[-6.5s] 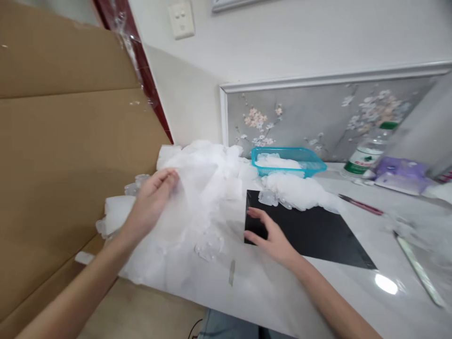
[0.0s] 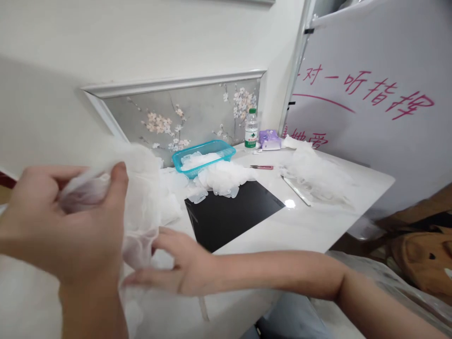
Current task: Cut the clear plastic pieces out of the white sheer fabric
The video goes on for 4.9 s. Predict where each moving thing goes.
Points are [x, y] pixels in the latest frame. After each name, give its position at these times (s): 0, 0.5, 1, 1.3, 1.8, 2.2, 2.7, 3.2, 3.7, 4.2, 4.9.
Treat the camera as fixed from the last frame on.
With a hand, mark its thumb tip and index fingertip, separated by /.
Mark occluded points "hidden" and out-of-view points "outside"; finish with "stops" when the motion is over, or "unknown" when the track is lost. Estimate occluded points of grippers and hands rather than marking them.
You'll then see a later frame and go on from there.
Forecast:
white sheer fabric sheet with clear plastic pieces: [131, 202] [194, 159] [231, 244] [238, 243] [246, 251] stops
white craft knife: [297, 191] [297, 191] [297, 191] [297, 191] [297, 191] [301, 179] [332, 223] [216, 194] [214, 199] [220, 206] [224, 198]
right hand: [134, 289]/[126, 271] [250, 135]/[253, 138] [270, 230]/[267, 216] [279, 218]/[278, 212] [301, 190]/[304, 188] [312, 185]/[309, 181] [333, 212]/[322, 216] [209, 192]/[221, 195] [210, 202]/[203, 201] [209, 220]/[211, 219] [222, 211]/[221, 212]

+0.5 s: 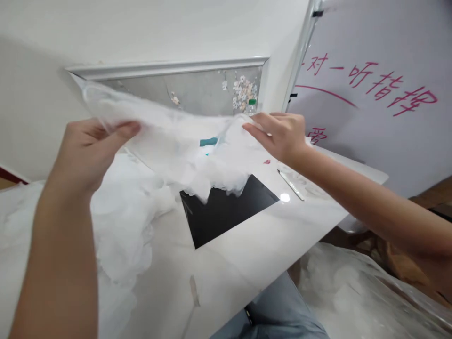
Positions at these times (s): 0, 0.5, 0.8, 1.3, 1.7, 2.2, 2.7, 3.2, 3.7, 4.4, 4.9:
white sheer fabric sheet with clear plastic pieces: [185, 151] [224, 236] [231, 235] [238, 243] stops
white craft knife: [291, 185] [291, 185] [291, 185] [291, 185] [296, 174] [321, 218] [208, 188] [207, 193] [213, 199] [217, 192] [233, 189]
left hand: [138, 131]/[139, 126] [175, 272]/[189, 262] [220, 249]/[217, 221] [203, 224]/[204, 209] [190, 224]/[189, 209] [193, 224]/[190, 208] [212, 220]/[196, 204] [201, 219]/[191, 206] [202, 220]/[191, 205] [202, 221]/[190, 205] [209, 220]/[212, 209]
right hand: [245, 128]/[249, 131] [262, 223]/[260, 210] [272, 212]/[271, 206] [294, 184]/[298, 183] [305, 181]/[304, 177] [323, 207]/[312, 211] [202, 185]/[215, 189] [204, 196]/[197, 194] [203, 213]/[205, 212] [215, 204]/[215, 205] [224, 203]/[224, 204]

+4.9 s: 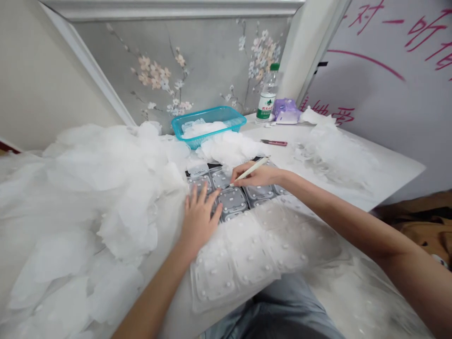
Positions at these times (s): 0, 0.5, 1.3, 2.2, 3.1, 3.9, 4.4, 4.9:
white sheer fabric sheet with clear plastic pieces: [249, 231] [249, 234] [245, 237] hidden [240, 228] stops
white craft knife: [250, 170] [253, 165] [288, 157] [278, 176] [278, 153] [280, 166] [273, 160] [268, 159]
left hand: [217, 203]/[219, 191] [222, 206]/[229, 195] [263, 204]/[253, 181] unknown
right hand: [235, 186]/[234, 187] [243, 180]/[243, 183] [269, 165]/[268, 165] [266, 189]/[263, 189] [250, 155]/[263, 157] [255, 170]/[262, 170] [259, 175]/[265, 172] [242, 174]/[249, 172]

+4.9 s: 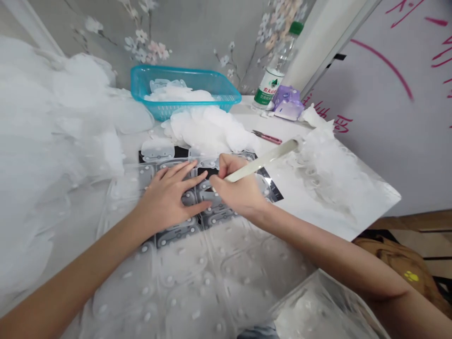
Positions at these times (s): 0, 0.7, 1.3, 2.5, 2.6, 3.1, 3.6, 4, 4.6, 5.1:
white craft knife: [258, 164] [230, 176] [233, 188] [229, 147] [229, 147] [227, 145] [256, 144] [204, 139] [172, 141] [152, 134]
left hand: [210, 204]/[207, 175] [196, 192]/[203, 180] [195, 193]/[202, 179] [202, 205]/[211, 194] [202, 205]/[209, 195] [201, 203]/[208, 194] [188, 188]/[191, 184] [165, 220]/[180, 199] [162, 225]/[171, 201] [161, 224]/[151, 190]
right hand: [216, 177]/[227, 178] [205, 188]/[209, 189] [207, 205]/[211, 204] [207, 166]/[219, 174] [207, 167]/[219, 174] [210, 165]/[222, 171] [234, 153]/[244, 163] [168, 153]/[196, 171] [149, 152]/[161, 175] [139, 146]/[146, 163]

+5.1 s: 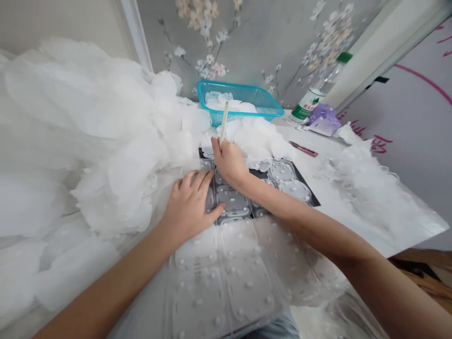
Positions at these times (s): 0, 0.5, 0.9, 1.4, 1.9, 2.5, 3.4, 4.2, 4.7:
white craft knife: [223, 130] [223, 132] [224, 139] [253, 127] [272, 139] [262, 136] [265, 133] [243, 129] [240, 129]
left hand: [221, 202]/[214, 174] [227, 206]/[213, 170] [227, 207]/[214, 171] [226, 205]/[213, 167] [242, 188]/[241, 169] [243, 190]/[241, 173] [217, 175]/[226, 167] [216, 178]/[224, 169] [217, 173]/[218, 158]
right hand: [211, 139]/[212, 152] [211, 144]/[211, 157] [211, 152]/[216, 166] [231, 133]/[234, 155] [257, 138]/[252, 155] [247, 141]/[248, 156] [234, 144]/[241, 152] [221, 149]/[230, 155] [224, 151]/[232, 155]

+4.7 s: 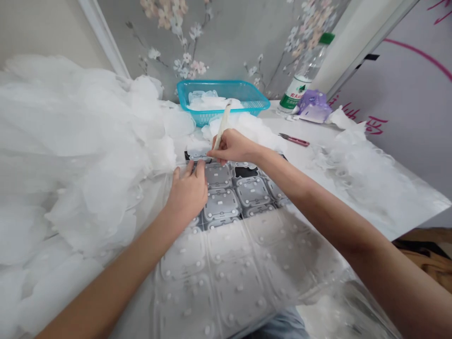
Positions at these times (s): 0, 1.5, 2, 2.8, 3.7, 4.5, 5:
white sheer fabric sheet with clear plastic pieces: [239, 235] [239, 235] [244, 227] stops
white craft knife: [221, 130] [224, 129] [329, 129] [314, 128] [286, 141] stops
left hand: [203, 178]/[203, 162] [203, 179]/[206, 165] [237, 170]/[241, 162] [269, 187]/[269, 171] [265, 188]/[259, 171] [263, 184]/[262, 174] [262, 184]/[261, 175]
right hand: [208, 155]/[216, 158] [215, 155]/[225, 160] [297, 123]/[293, 143] [282, 137]/[286, 147] [268, 156]/[273, 161] stops

